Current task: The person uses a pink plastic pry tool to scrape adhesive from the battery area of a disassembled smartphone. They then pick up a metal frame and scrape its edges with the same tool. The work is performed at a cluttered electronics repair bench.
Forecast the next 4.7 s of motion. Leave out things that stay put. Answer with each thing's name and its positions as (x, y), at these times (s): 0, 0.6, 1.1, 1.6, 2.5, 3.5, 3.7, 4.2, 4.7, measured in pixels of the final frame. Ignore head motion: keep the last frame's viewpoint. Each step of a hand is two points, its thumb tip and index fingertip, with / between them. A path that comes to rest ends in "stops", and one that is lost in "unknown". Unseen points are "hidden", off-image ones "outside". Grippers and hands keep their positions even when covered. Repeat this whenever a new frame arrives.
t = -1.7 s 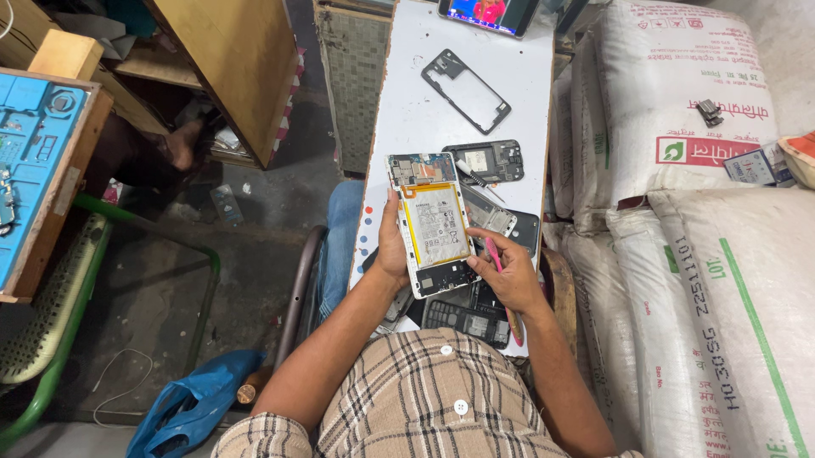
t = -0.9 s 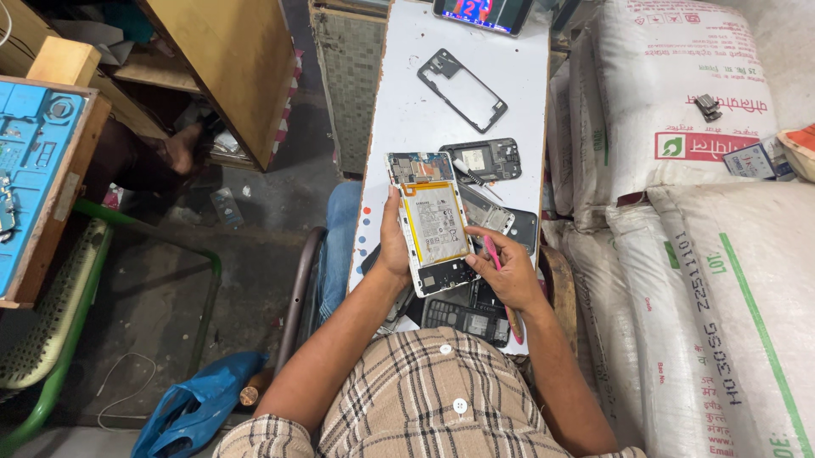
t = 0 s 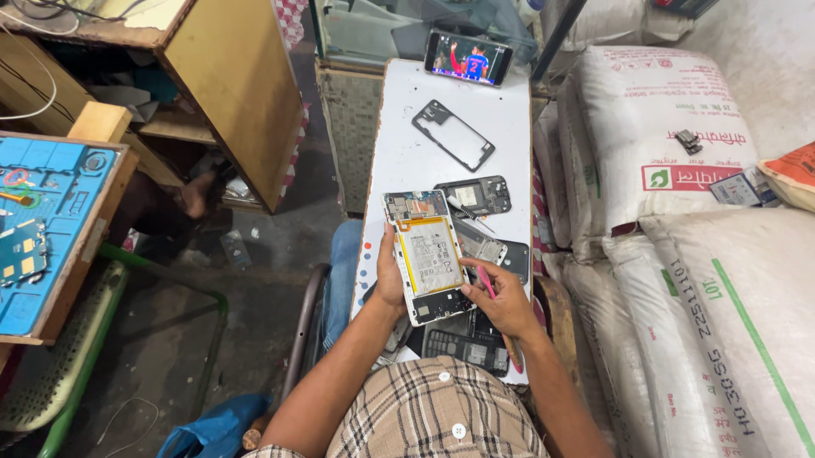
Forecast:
opened white tablet with yellow-edged battery: (427, 256) (428, 257) (428, 258) (428, 258) (403, 276) (394, 280) (387, 274) (339, 272) (438, 268)
pink plastic pry tool: (492, 293) (491, 296) (491, 295) (491, 296) (494, 209) (569, 281) (562, 321) (467, 311) (498, 303)
black and white brush tool: (463, 210) (463, 210) (463, 210) (463, 210) (467, 212) (571, 219) (552, 280) (456, 301) (490, 286)
left hand: (385, 223)/(444, 223) (384, 224)/(445, 225) (384, 225)/(445, 226) (387, 226)/(445, 225) (371, 251)/(402, 244) (380, 264)/(394, 261) (358, 247)/(380, 241) (306, 253)/(331, 241) (438, 258)/(425, 230)
right hand: (463, 289)/(460, 263) (462, 290)/(460, 264) (462, 290)/(460, 264) (463, 290)/(460, 264) (481, 217)/(486, 200) (565, 241)/(562, 231) (554, 288)/(547, 281) (453, 307)/(458, 291) (482, 296)/(482, 286)

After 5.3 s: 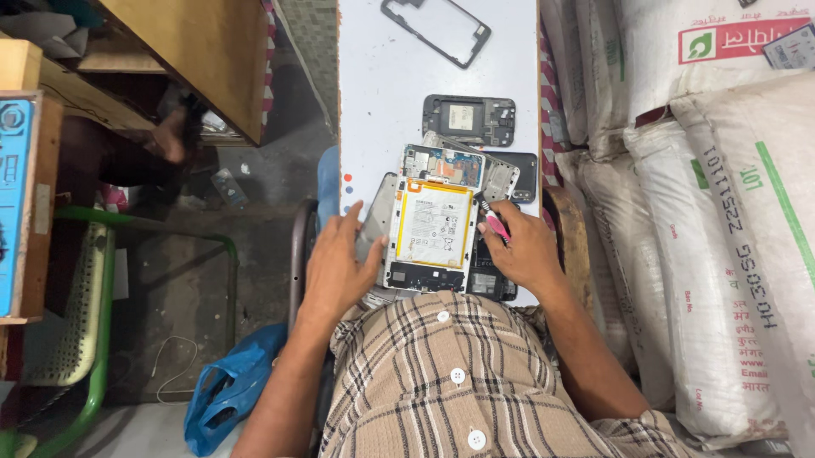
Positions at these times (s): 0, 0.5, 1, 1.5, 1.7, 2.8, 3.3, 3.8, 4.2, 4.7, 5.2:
pink plastic pry tool: (498, 228) (497, 226) (498, 226) (494, 229) (496, 230) (500, 231) (527, 256) (509, 246) (494, 229) (475, 208) (483, 241)
black and white brush tool: (490, 215) (488, 213) (490, 213) (484, 215) (485, 216) (486, 221) (500, 212) (492, 216) (513, 176) (511, 179) (496, 209)
grey metal phone frame plate: (378, 214) (378, 214) (374, 235) (322, 216) (378, 207) (439, 240) (324, 242) (315, 247) (319, 249) (341, 239) (349, 244)
thin dark phone bezel: hidden hidden hidden (365, 197) (410, 134) (444, 163) (438, 212) (447, 208) stops
white phone mid-frame: hidden hidden hidden (346, 278) (401, 266) hidden (402, 245) (403, 244) (399, 255) (400, 234) (401, 235)
left hand: (385, 240)/(360, 201) (387, 240)/(375, 223) (389, 232)/(373, 213) (324, 211)/(316, 179) (380, 202)/(364, 161) (411, 204)/(410, 196) (362, 188)/(388, 188) (357, 184)/(402, 179) (355, 190)/(405, 183) (357, 184)/(388, 184) (357, 186)/(383, 184)
right hand: (483, 226)/(490, 209) (482, 226)/(488, 211) (482, 228)/(489, 212) (477, 230)/(488, 210) (479, 230)/(489, 210) (480, 235)/(489, 213) (489, 227)/(494, 197) (482, 216)/(483, 188) (470, 210)/(486, 170) (474, 206)/(483, 173) (472, 211)/(481, 178)

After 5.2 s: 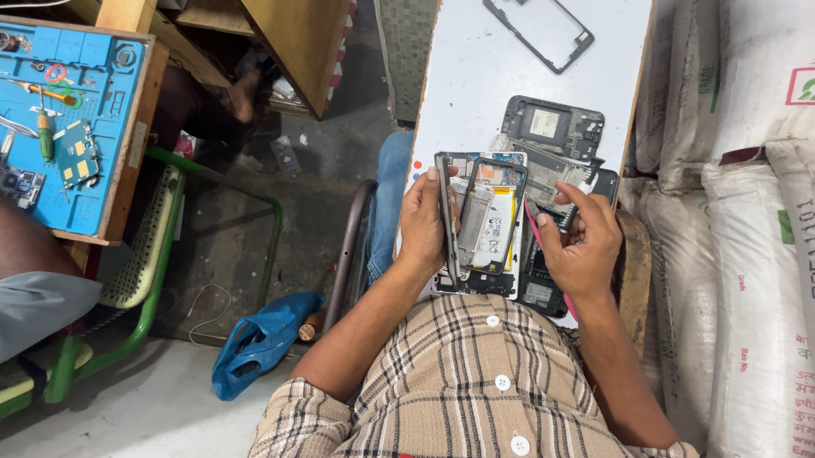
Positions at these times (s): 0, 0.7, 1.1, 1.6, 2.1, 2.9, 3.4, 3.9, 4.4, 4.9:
pink plastic pry tool: (544, 248) (531, 223) stops
black and white brush tool: (560, 219) (536, 187) stops
grey metal phone frame plate: (448, 221) (479, 210) (484, 221) (474, 231) (498, 235) (504, 221) (498, 232) (495, 234) (498, 222) (502, 223)
white phone mid-frame: (467, 226) (441, 236) stops
left hand: (432, 172)/(455, 175) (453, 184)/(446, 173) (471, 198)/(467, 171) (473, 251)/(489, 197) (492, 274)/(500, 208) (72, 109)/(65, 94) (35, 121)/(29, 117) (9, 118)/(19, 120) (61, 116)/(30, 122) (46, 124)/(44, 125)
right hand: (542, 216)/(560, 184) (536, 225)/(541, 201) (524, 255)/(517, 225) (508, 273)/(502, 241) (515, 286)/(522, 234) (513, 262)/(511, 224) (506, 271)/(506, 229) (465, 260)/(451, 237) (492, 258)/(482, 223) (512, 258)/(512, 225)

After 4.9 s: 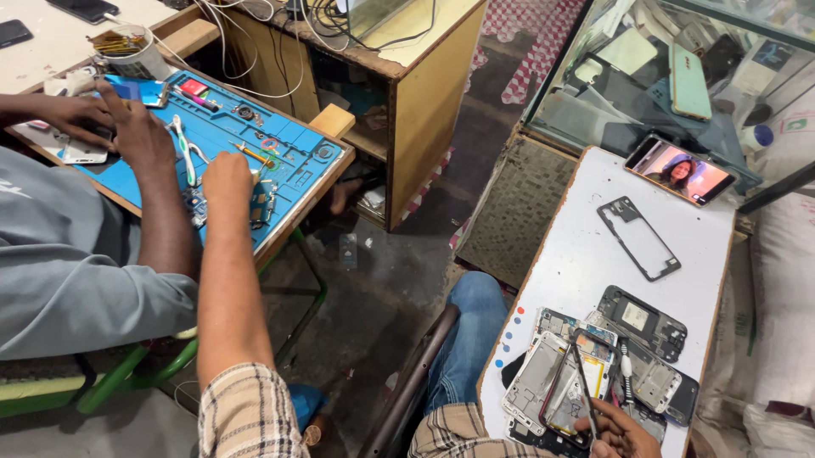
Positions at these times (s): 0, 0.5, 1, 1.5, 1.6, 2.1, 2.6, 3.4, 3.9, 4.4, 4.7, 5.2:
grey metal phone frame plate: (583, 389) (580, 384) (578, 388) (574, 390) (575, 390) (575, 390) (635, 380) (644, 403) (627, 409) (622, 413) (629, 420) (631, 419)
small metal blade: hidden hidden hidden hidden hidden (231, 171) hidden hidden hidden hidden hidden (682, 438)
left hand: (243, 166)/(240, 165) (252, 179)/(236, 173) (244, 181)/(242, 175) (238, 176)/(239, 174) (239, 177)/(240, 172) (259, 168)/(255, 167) (540, 346)/(541, 345) (639, 420)/(638, 408) (657, 423)/(619, 336) (628, 380)/(662, 411) (627, 395)/(672, 414) (607, 386)/(668, 389)
right hand: (592, 429)/(590, 394) (595, 438)/(595, 397) (592, 442)/(593, 401) (585, 448)/(591, 403) (587, 449)/(592, 402) (588, 446)/(590, 402) (654, 434)/(613, 395) (656, 423)/(664, 412) (675, 435)/(666, 422) (687, 437)/(675, 420) (698, 442)/(684, 421) (685, 436)/(686, 423)

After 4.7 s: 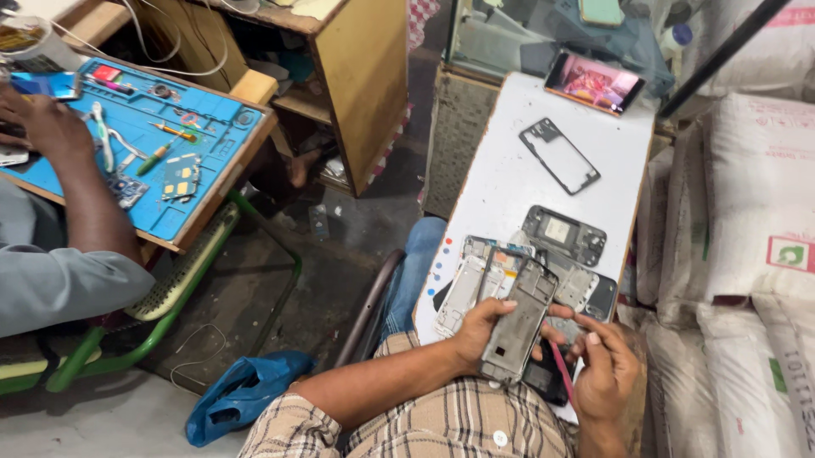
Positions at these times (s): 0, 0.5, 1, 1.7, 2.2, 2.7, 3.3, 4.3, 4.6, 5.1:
grey metal phone frame plate: (518, 323) (512, 321) (516, 324) (536, 338) stops
small metal blade: hidden (581, 335) (579, 321) (583, 327) (576, 338) (563, 344) (554, 346) (549, 350) stops
left hand: (511, 300)/(561, 312) (484, 293)/(552, 288) (496, 301)/(550, 294) (540, 369)/(542, 272) (543, 364)/(535, 271) (547, 363)/(532, 270) (549, 367)/(534, 269) stops
right hand: (592, 335)/(581, 318) (583, 331)/(585, 319) (579, 329)/(590, 312) (588, 333)/(591, 328) (583, 343)/(591, 334) (566, 349)/(575, 343) (561, 350)/(568, 345) (560, 355)/(560, 352) (560, 358)/(555, 354) (548, 358)/(555, 355)

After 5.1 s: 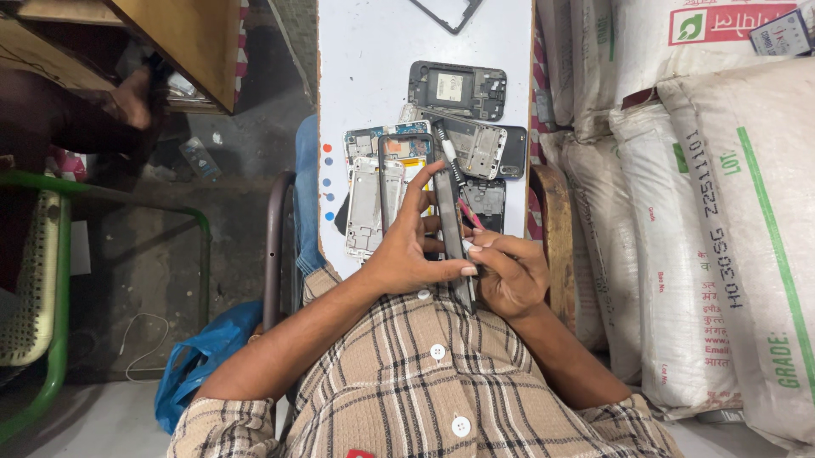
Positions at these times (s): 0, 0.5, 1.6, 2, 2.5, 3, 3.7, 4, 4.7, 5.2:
left hand: (470, 268)/(437, 161) (472, 271)/(443, 164) (467, 280)/(445, 166) (469, 285)/(444, 166) (470, 285)/(444, 166) (471, 282)/(445, 165) (471, 284)/(441, 166) (476, 287)/(438, 166) (473, 285)/(437, 164) (471, 278)/(438, 164)
right hand: (471, 252)/(477, 247) (465, 257)/(478, 248) (462, 262)/(470, 255) (475, 273)/(472, 261) (475, 260)/(472, 249) (469, 257)/(473, 245) (472, 255)/(473, 246) (477, 269)/(478, 252) (483, 251)/(481, 244) (473, 247)/(474, 241)

